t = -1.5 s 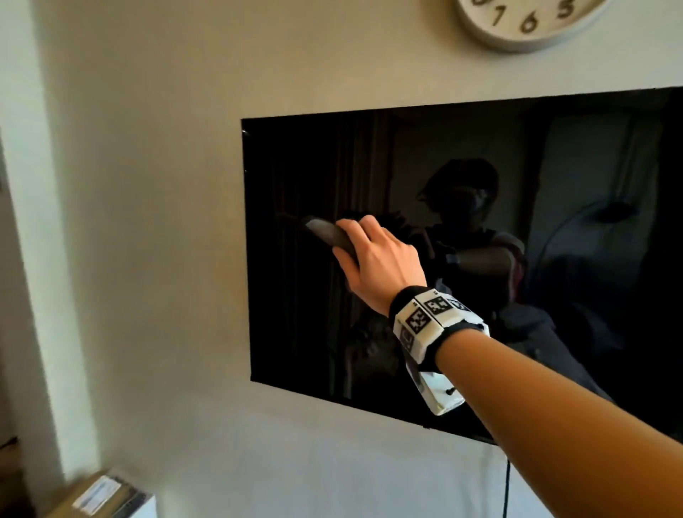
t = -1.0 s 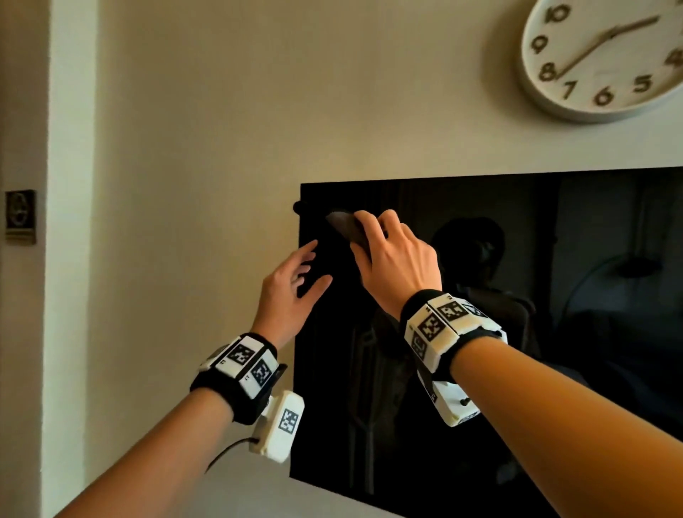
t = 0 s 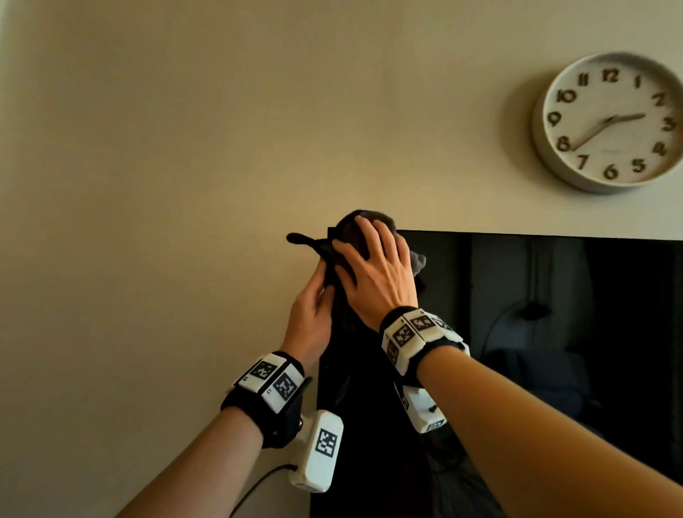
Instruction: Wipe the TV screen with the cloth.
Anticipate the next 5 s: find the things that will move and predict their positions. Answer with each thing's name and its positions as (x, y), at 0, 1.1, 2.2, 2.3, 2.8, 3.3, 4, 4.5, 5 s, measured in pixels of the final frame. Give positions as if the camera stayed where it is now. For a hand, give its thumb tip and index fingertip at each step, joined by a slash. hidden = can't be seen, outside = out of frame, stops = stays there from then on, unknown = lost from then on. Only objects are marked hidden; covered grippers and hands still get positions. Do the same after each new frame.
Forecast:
gray cleaning cloth with black loop: (368, 246) (365, 333) (348, 512) outside outside outside outside outside outside
left hand: (331, 286)/(332, 256) (325, 378)/(321, 339) outside/(316, 511) outside outside outside outside outside outside
right hand: (343, 269)/(342, 247) (336, 354)/(341, 314) outside/(321, 505) outside outside outside outside outside outside

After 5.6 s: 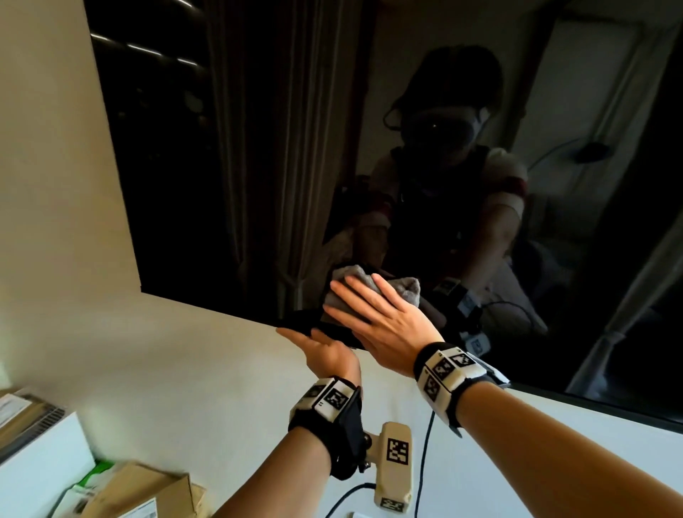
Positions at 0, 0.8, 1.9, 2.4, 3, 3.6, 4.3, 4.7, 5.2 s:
gray cleaning cloth with black loop: (368, 298) (424, 317) (655, 372) outside outside outside outside outside outside
left hand: (313, 332)/(280, 326) (354, 343)/(317, 334) (505, 387)/(457, 371) (575, 400)/(523, 386) (624, 409)/(576, 386) outside outside outside outside
right hand: (361, 330)/(334, 297) (418, 349)/(391, 319) (620, 399)/(603, 365) (670, 410)/(658, 376) outside outside outside outside outside

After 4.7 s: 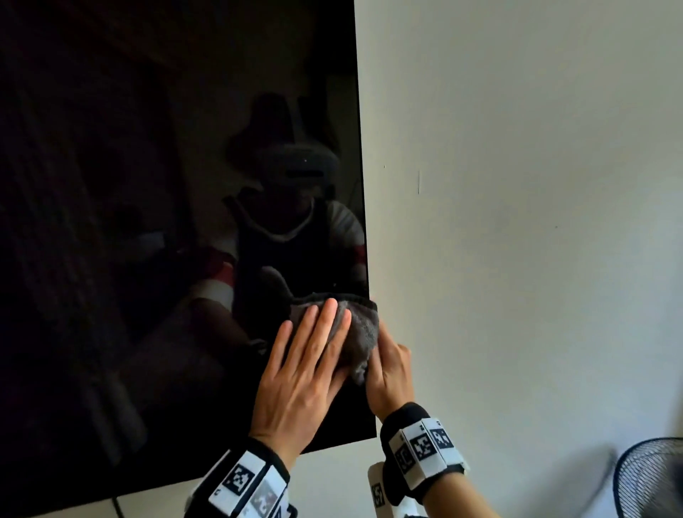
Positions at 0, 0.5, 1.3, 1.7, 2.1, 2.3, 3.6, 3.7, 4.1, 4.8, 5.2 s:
gray cleaning cloth with black loop: (331, 331) (323, 266) (311, 179) (303, 153) (308, 108) (300, 82) outside outside outside outside outside
left hand: (341, 353)/(336, 308) (329, 282)/(323, 230) (321, 205)/(315, 141) (316, 192)/(311, 122) (315, 131)/(309, 56) (309, 108)/(297, 31) (275, 7)/outside (245, 8)/outside (225, 12)/outside (18, 7)/outside (21, 34)/outside
right hand: (368, 333)/(358, 301) (363, 314)/(356, 287) (363, 215)/(350, 187) (352, 136)/(347, 99) (354, 130)/(344, 104) (355, 132)/(344, 104) outside outside outside outside outside

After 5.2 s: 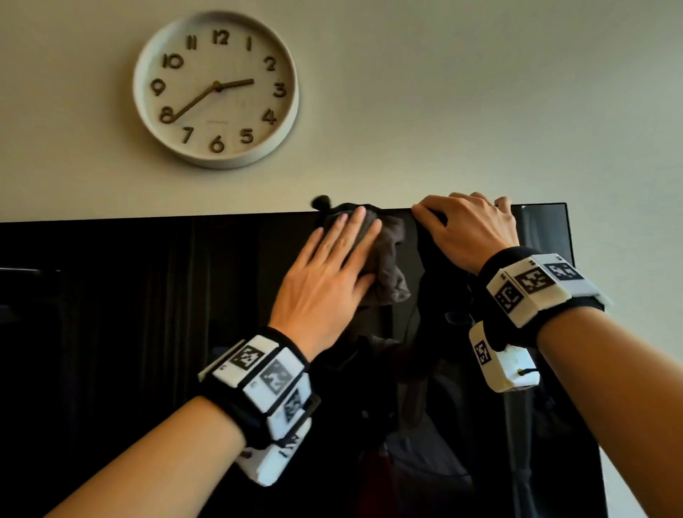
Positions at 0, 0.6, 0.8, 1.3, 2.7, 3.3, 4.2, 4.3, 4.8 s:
gray cleaning cloth with black loop: (363, 253) (262, 254) (192, 251) (170, 254) outside outside outside outside outside
left hand: (364, 275)/(365, 224) (270, 274)/(268, 225) (197, 271)/(194, 221) (177, 275)/(180, 225) outside outside outside outside outside
right hand: (415, 204)/(419, 216) (280, 206)/(276, 209) (284, 212)/(290, 221) (262, 212)/(267, 222) (3, 226)/(23, 214) outside/(19, 215) outside outside outside

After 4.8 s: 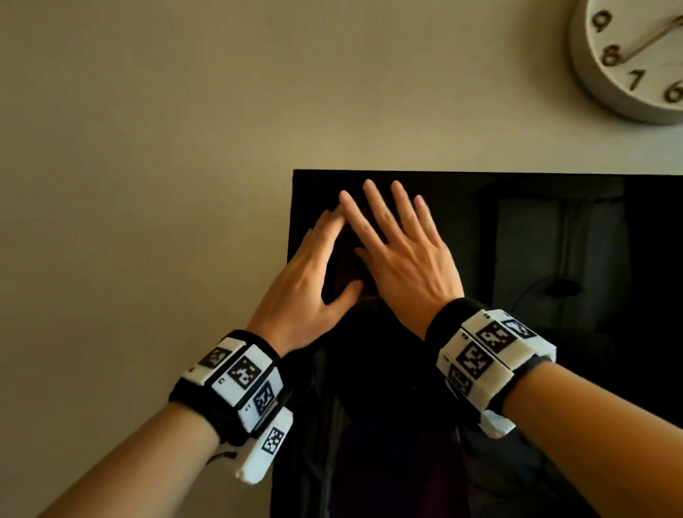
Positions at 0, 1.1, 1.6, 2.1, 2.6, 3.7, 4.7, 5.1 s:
gray cleaning cloth with black loop: (368, 244) (455, 257) (562, 237) (657, 233) outside outside outside outside
left hand: (360, 277)/(342, 208) (418, 342)/(383, 256) (464, 363)/(419, 264) (555, 374)/(495, 259) outside/(599, 259) outside outside outside
right hand: (367, 242)/(357, 193) (424, 276)/(435, 223) (513, 248)/(541, 196) (585, 255)/(618, 204) (632, 292)/(653, 237) outside outside outside

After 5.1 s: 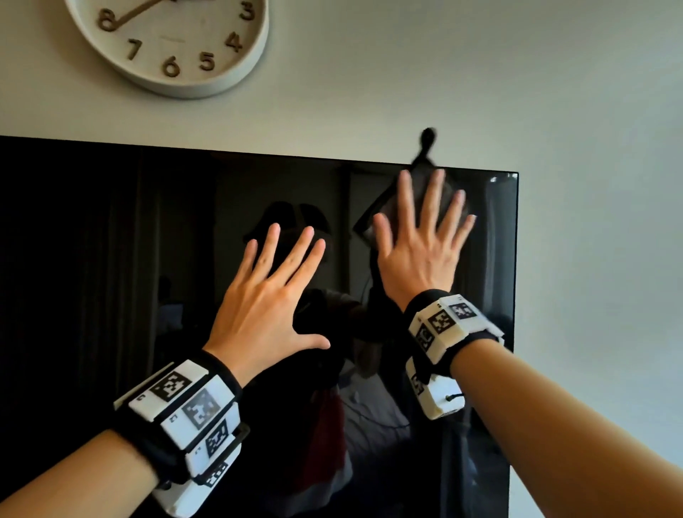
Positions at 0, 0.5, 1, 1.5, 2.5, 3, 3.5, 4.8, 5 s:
gray cleaning cloth with black loop: (413, 210) (456, 209) (449, 318) (447, 330) (445, 491) (410, 475) (371, 375) (346, 380) (324, 367)
left hand: (327, 349)/(315, 246) (361, 357)/(352, 247) (384, 411)/(379, 304) (374, 406)/(372, 304) (366, 495)/(369, 382) (341, 484)/(347, 374) (310, 468)/(308, 354) (241, 470)/(252, 383) (171, 462)/(178, 377)
right hand: (373, 222)/(398, 183) (422, 211)/(451, 174) (412, 321)/(434, 283) (419, 328)/(448, 297) (407, 491)/(434, 451) (367, 480)/(391, 438) (334, 379)/(361, 342) (303, 376)/(335, 338) (276, 380)/(306, 340)

